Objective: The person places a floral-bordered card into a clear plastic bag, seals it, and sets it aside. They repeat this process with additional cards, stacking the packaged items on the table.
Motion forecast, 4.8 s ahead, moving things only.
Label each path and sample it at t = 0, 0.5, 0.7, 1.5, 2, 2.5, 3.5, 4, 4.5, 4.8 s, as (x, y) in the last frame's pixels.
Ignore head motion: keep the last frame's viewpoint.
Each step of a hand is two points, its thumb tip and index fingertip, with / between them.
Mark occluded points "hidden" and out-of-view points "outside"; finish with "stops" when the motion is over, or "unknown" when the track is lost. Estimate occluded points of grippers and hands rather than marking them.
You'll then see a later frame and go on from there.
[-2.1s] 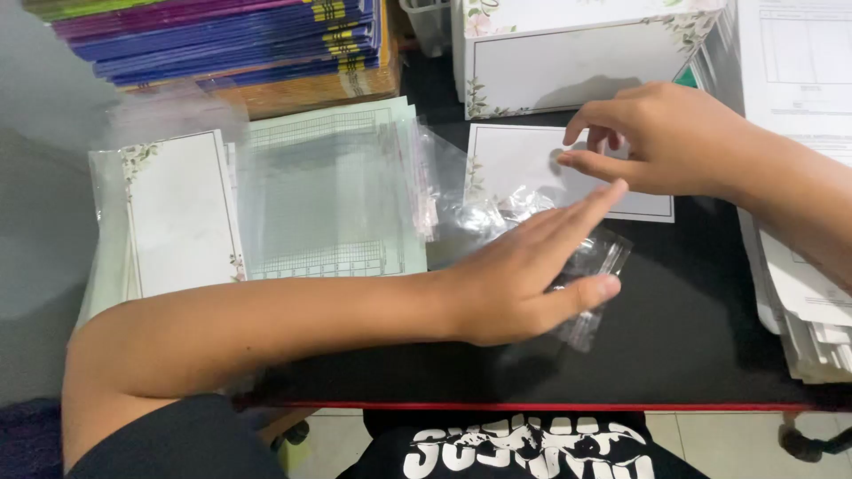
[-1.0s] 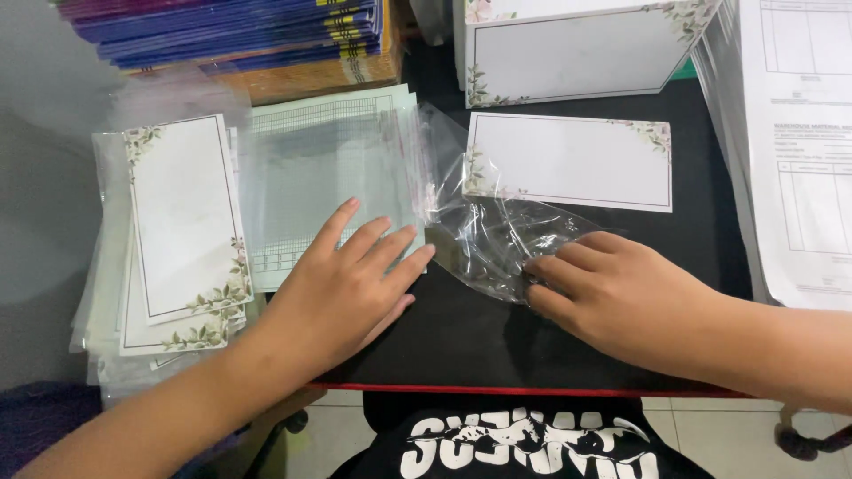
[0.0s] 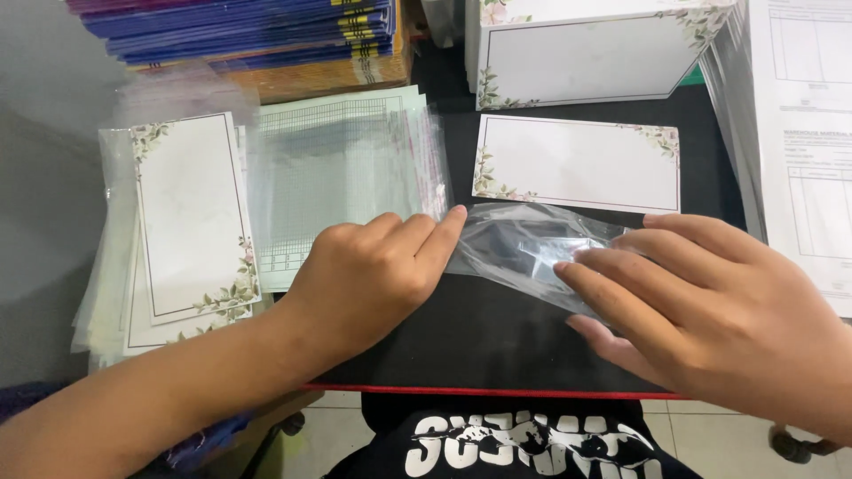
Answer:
clear plastic bag: (539, 253) (530, 229) (544, 231) (544, 269) (540, 268) (541, 269) stops
left hand: (404, 228)/(452, 214) (393, 214)/(439, 207) (416, 228)/(448, 214) (500, 356)/(522, 256) (488, 349)/(514, 255) (487, 335)/(513, 254) (504, 326)/(530, 238) (501, 320)/(520, 235) (511, 310)/(532, 227) (499, 318)/(518, 234)
right hand: (570, 326)/(572, 272) (625, 220)/(601, 220) (671, 208)/(626, 206) (557, 336)/(536, 248) (581, 324)/(566, 232) (542, 328)/(524, 236) (532, 311)/(520, 231) stops

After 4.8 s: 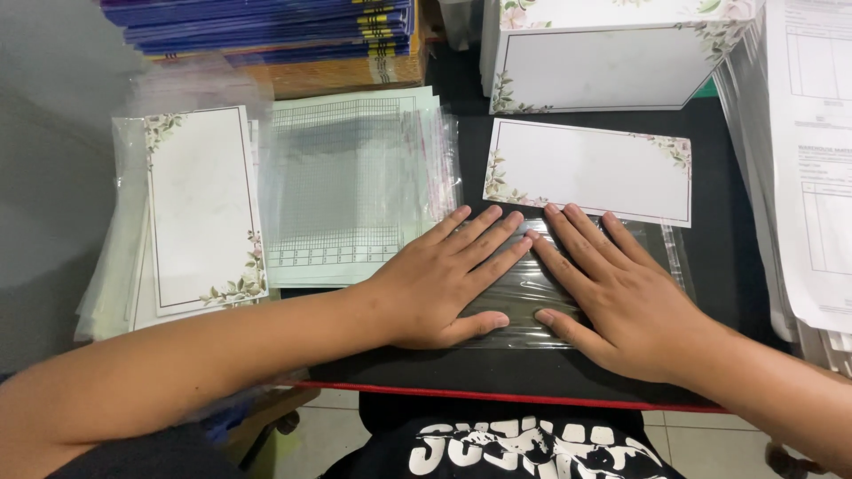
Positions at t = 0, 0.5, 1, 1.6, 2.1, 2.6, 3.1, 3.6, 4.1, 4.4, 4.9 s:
left hand: (507, 323)/(530, 239) (507, 332)/(530, 240) (500, 334)/(531, 254) (498, 334)/(529, 255) (498, 336)/(528, 254) (499, 335)/(528, 254) (499, 335)/(528, 254) (496, 333)/(527, 255) (503, 343)/(533, 267) (497, 357)/(534, 271) (486, 349)/(523, 274)
right hand: (542, 318)/(529, 234) (539, 320)/(540, 222) (534, 330)/(528, 231) (534, 331)/(528, 233) (536, 329)/(530, 230) (534, 328)/(526, 232) (534, 327)/(524, 233) (535, 326)/(526, 232) (532, 331)/(523, 233) (531, 332)/(521, 235) (550, 326)/(536, 233)

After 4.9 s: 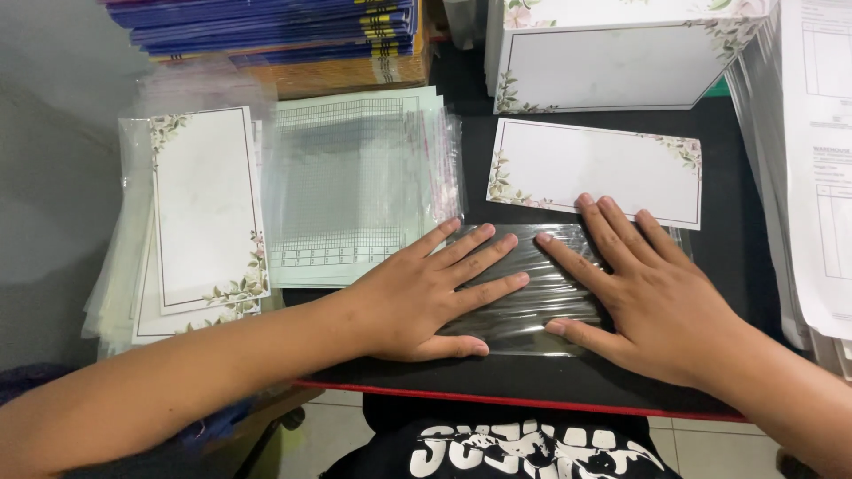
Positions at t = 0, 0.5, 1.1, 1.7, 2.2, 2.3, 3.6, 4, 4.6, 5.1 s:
floral-bordered white card: (595, 173) (595, 173) (595, 173) (595, 173) (595, 173) (595, 173) (599, 156) (611, 122) (623, 95) (625, 100)
clear plastic bag: (556, 289) (559, 289) (559, 290) (557, 312) (533, 284) (521, 271) (503, 237) (476, 204) (447, 175) (437, 157)
left hand: (486, 352)/(525, 277) (497, 356)/(531, 273) (480, 353)/(516, 272) (472, 302)/(481, 220) (436, 246)/(458, 206) (420, 222)/(442, 178) (497, 313)/(519, 234) (477, 229)/(493, 200) (458, 212)/(478, 174) (472, 214)/(462, 174)
right hand: (552, 329)/(538, 235) (555, 345)/(550, 231) (565, 342)/(601, 209) (612, 360)/(641, 181) (583, 181)/(583, 111) (580, 180)/(583, 114) (594, 126)/(591, 79) (623, 84)/(627, 38) (672, 40)/(670, 12) (661, 46)/(648, 20)

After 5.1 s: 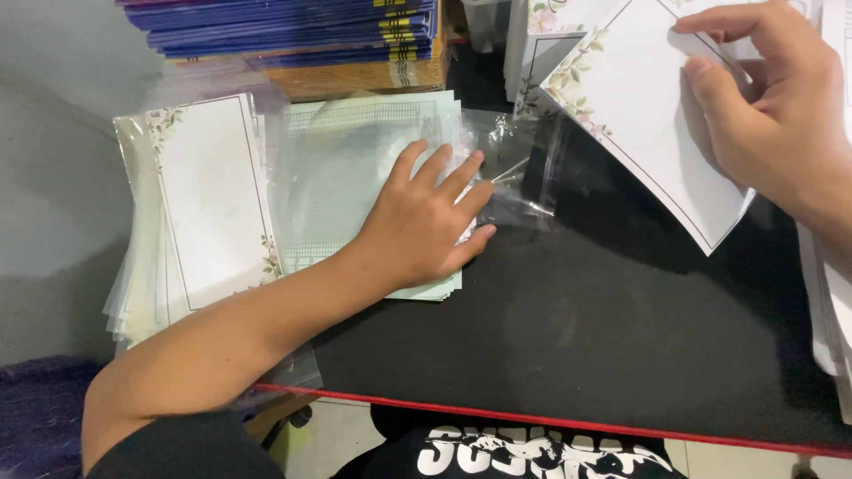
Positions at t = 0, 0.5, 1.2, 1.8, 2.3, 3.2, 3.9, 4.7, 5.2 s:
floral-bordered white card: (659, 113) (654, 174) (637, 199) (604, 196) (607, 197) (611, 199) (597, 206) (553, 189) (541, 181)
clear plastic bag: (459, 170) (460, 167) (460, 167) (461, 168) (462, 169) (478, 177) stops
left hand: (493, 228)/(483, 187) (499, 240)/(505, 173) (499, 237)/(498, 157) (500, 238)/(501, 158) (501, 239)/(499, 157) (501, 240)/(524, 172) (489, 212)/(526, 174) (480, 203)/(521, 184) (479, 201)/(521, 177)
right hand: (701, 58)/(687, 29) (605, 213)/(620, 109) (604, 241)/(587, 143) (607, 256)/(581, 143) (603, 216)/(654, 155) (625, 146)/(602, 154) (637, 154)/(594, 151) (631, 178)/(589, 156) (630, 131)/(628, 146)

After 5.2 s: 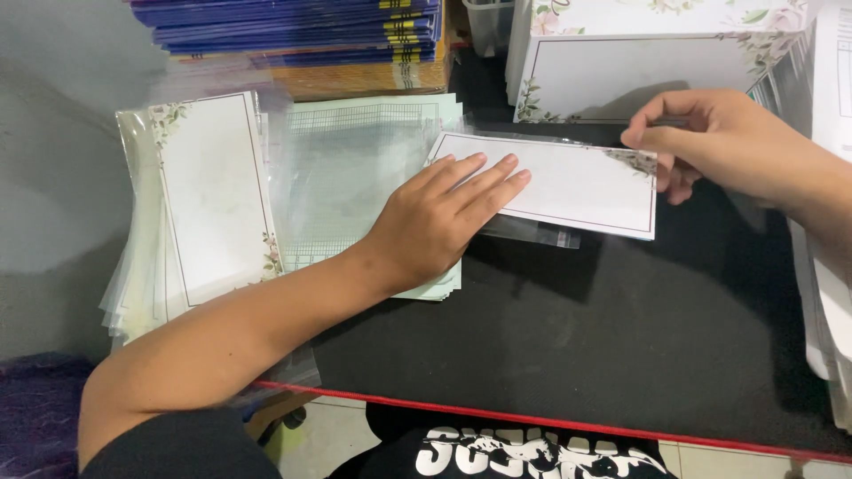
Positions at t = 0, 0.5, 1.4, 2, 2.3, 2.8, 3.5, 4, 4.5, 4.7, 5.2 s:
floral-bordered white card: (541, 182) (527, 180) (465, 163) (456, 164) (455, 163) (445, 163) (469, 198) (489, 161) stops
clear plastic bag: (479, 181) (478, 180) (489, 179) (490, 179) (489, 177) (478, 186) (506, 240) (522, 205) (514, 195) (513, 187) (509, 184)
left hand: (480, 200)/(521, 177) (479, 200)/(523, 177) (493, 208)/(530, 182) (495, 212)/(535, 186) (494, 211)/(532, 184) (502, 220)/(545, 208) (530, 269)/(555, 284) (510, 220)/(549, 226) (508, 244)/(530, 229) (504, 241)/(522, 232) (501, 244)/(487, 243)
right hand: (629, 135)/(626, 149) (624, 157)/(591, 118) (610, 210)/(562, 173) (598, 245)/(540, 181) (597, 239)/(547, 175) (597, 267)/(539, 202) (589, 232)/(554, 184) (621, 184)/(562, 178) (604, 213)/(568, 199) (602, 207)/(579, 208) (602, 205)/(564, 210)

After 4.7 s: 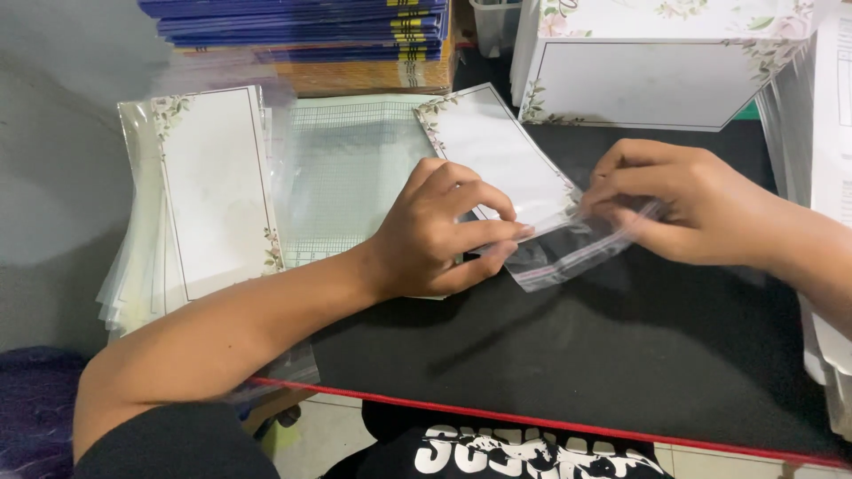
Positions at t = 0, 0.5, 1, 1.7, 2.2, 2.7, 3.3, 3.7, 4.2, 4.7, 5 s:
floral-bordered white card: (499, 162) (496, 163) (504, 165) (505, 160) (499, 158) (499, 154) (503, 153) (503, 153) (555, 138) (616, 117) (611, 121)
clear plastic bag: (519, 189) (515, 185) (508, 166) (510, 162) (507, 158) (508, 154) (510, 153) (505, 153) (555, 139) (613, 115) (606, 115)
left hand: (510, 243)/(528, 233) (506, 245)/(493, 244) (508, 233)/(488, 167) (514, 231)/(518, 225) (504, 217)/(520, 207) (504, 214)/(514, 206) (501, 216)/(493, 214) (507, 220)/(504, 214) (514, 225)/(510, 168) (480, 187)/(491, 142) (484, 198)/(501, 181)
right hand: (607, 210)/(584, 211) (607, 209)/(569, 212) (603, 189)/(588, 138) (611, 212)/(581, 191) (603, 217)/(589, 148) (609, 199)/(630, 159) (604, 203)/(608, 169) (602, 190)/(601, 174) (674, 117)/(675, 114) (746, 40)/(739, 46) (732, 48)/(740, 39)

